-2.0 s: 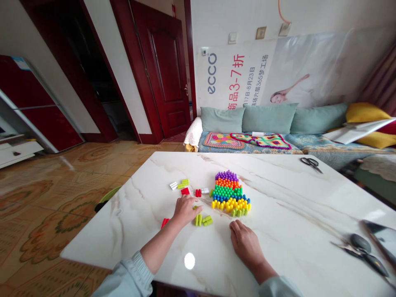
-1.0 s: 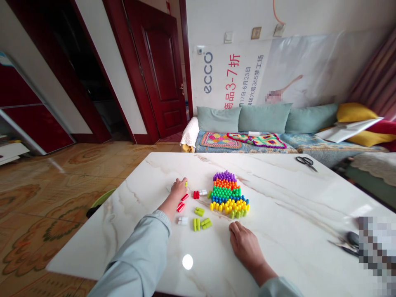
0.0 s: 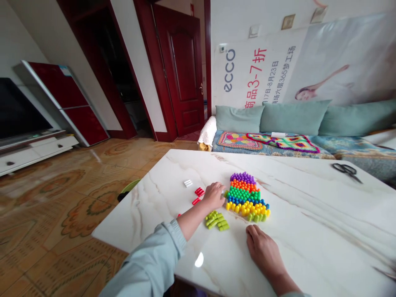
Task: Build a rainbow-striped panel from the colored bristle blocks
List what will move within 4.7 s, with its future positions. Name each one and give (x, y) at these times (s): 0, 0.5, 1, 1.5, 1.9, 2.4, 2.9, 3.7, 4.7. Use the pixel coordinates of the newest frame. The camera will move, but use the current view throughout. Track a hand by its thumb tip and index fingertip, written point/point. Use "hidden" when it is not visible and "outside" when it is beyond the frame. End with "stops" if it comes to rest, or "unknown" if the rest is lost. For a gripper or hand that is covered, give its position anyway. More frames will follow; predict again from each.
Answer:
small lime green bristle block: (226, 195) (225, 193) (217, 208) (219, 211) stops
lime green bristle block: (223, 225) (223, 225) (223, 225) (223, 225) (223, 225) (220, 229) (242, 231) (246, 233) hidden
left hand: (223, 199)/(225, 189) (221, 193)/(224, 193) (215, 211)/(216, 208) (215, 226)/(215, 214) (211, 222)/(214, 214) stops
right hand: (250, 235)/(248, 238) (250, 235)/(248, 237) (249, 235)/(247, 237) (251, 235)/(248, 237) (252, 235)/(248, 237) (221, 233)/(221, 224) (245, 227)/(243, 228) (247, 232)/(243, 228) (231, 233)/(228, 230)

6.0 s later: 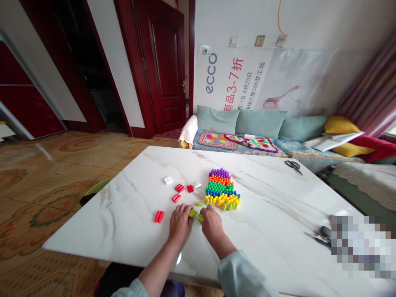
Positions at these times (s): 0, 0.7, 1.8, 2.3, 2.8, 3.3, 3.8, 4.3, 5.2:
lime green bristle block: (200, 218) (216, 212) hidden hidden hidden hidden hidden hidden hidden
lime green bristle block: (192, 214) (192, 213) (193, 214) (214, 217) (204, 219) (219, 215) (209, 209) (209, 205) (210, 202)
left hand: (189, 217)/(194, 211) (190, 216)/(194, 211) (187, 218)/(193, 207) (192, 214)/(194, 212) (197, 217)/(200, 214) stops
right hand: (208, 219)/(202, 216) (215, 222)/(212, 220) (197, 219)/(190, 214) (218, 218)/(218, 218) (207, 219)/(209, 221) (222, 216)/(221, 215) (214, 224)/(211, 221) (209, 221)/(202, 211) (216, 217)/(213, 216)

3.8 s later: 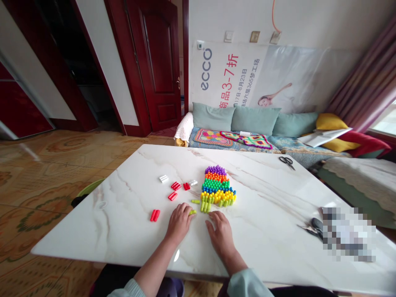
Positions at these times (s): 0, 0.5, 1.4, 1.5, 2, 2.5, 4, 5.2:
lime green bristle block: (192, 212) (192, 212) (193, 211) (192, 212) (193, 212) (192, 212) hidden (176, 214)
left hand: (193, 214)/(194, 214) (192, 213)/(193, 214) (192, 213)/(193, 213) (192, 213)/(193, 213) (192, 213)/(193, 213) (192, 213)/(193, 213) (192, 212)/(192, 217) (168, 205)/(175, 202)
right hand: (210, 221)/(208, 218) (205, 218)/(198, 209) (212, 214)/(210, 213) (215, 212)/(212, 208) (207, 222)/(205, 215) (209, 221)/(209, 210) (246, 203)/(244, 201) (205, 233)/(200, 226)

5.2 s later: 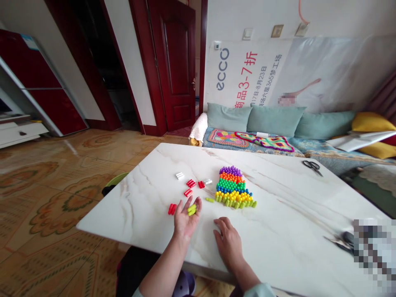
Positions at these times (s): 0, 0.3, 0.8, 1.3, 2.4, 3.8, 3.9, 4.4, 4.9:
small lime green bristle block: (210, 200) (210, 200) (206, 211) (247, 198) (243, 197) hidden hidden hidden hidden
lime green bristle block: (192, 210) (194, 216) (197, 217) (198, 217) (198, 218) hidden hidden (205, 218) (211, 207)
left hand: (185, 200)/(192, 198) (200, 213)/(201, 208) (203, 215)/(204, 212) (203, 214)/(205, 215) (204, 214)/(205, 215) (201, 233)/(211, 211) (201, 233)/(211, 211) (207, 219)/(211, 216) (213, 208)/(215, 203)
right hand: (220, 231)/(214, 223) (218, 222)/(212, 215) (213, 215)/(209, 213) (246, 201)/(245, 195) (241, 196)/(240, 196) (210, 232)/(202, 223) (210, 230)/(203, 224) (226, 223)/(223, 226) (235, 225)/(231, 228)

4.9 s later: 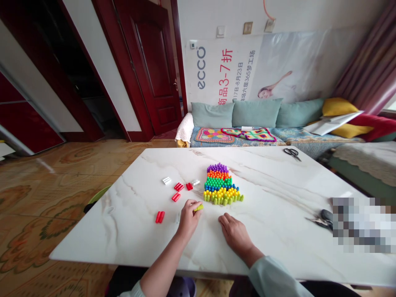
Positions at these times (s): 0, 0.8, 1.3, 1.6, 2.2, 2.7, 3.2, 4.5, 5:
lime green bristle block: (199, 208) (208, 199) (207, 200) (207, 200) (207, 200) (207, 200) hidden hidden hidden
red bristle block: (176, 197) (176, 197) (176, 197) (176, 197) (176, 195) (202, 209) (208, 204) stops
red bristle block: (160, 217) (160, 217) (160, 217) (160, 217) (160, 217) (160, 217) (160, 217) (191, 207) (215, 205)
left hand: (200, 209)/(203, 203) (206, 204)/(209, 197) (204, 203)/(203, 191) (177, 195)/(179, 188) (177, 197)/(178, 196) (202, 212)/(205, 210) (206, 207)/(206, 203) (189, 208)/(192, 207) (216, 206)/(216, 207)

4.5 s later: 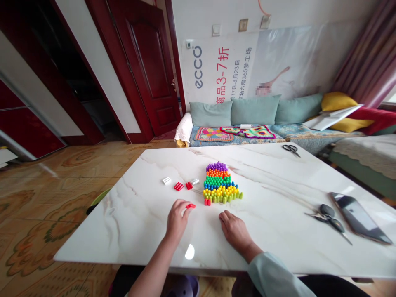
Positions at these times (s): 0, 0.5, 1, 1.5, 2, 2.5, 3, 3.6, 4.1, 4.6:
red bristle block: (191, 206) (214, 203) stops
red bristle block: (178, 186) (178, 186) (178, 186) (187, 194) (198, 204) (213, 226) (209, 223) (194, 206) stops
small red bristle block: (189, 186) (189, 186) (189, 186) (189, 185) (202, 200) (218, 221) (218, 220) (231, 180) (209, 158) (209, 162)
left hand: (188, 207)/(191, 206) (215, 204)/(215, 205) (202, 198)/(203, 192) (192, 188)/(188, 184) (201, 203)/(199, 199) (215, 226)/(219, 222) (210, 220)/(213, 214) (195, 204)/(197, 203) (196, 204)/(199, 206) (196, 203)/(199, 205)
right hand: (224, 220)/(222, 223) (224, 220)/(221, 223) (224, 221)/(221, 223) (224, 220)/(221, 223) (219, 223)/(217, 214) (219, 223)/(220, 226) (220, 222)/(219, 224) (234, 183)/(233, 182) (214, 159)/(212, 157) (214, 161)/(212, 161)

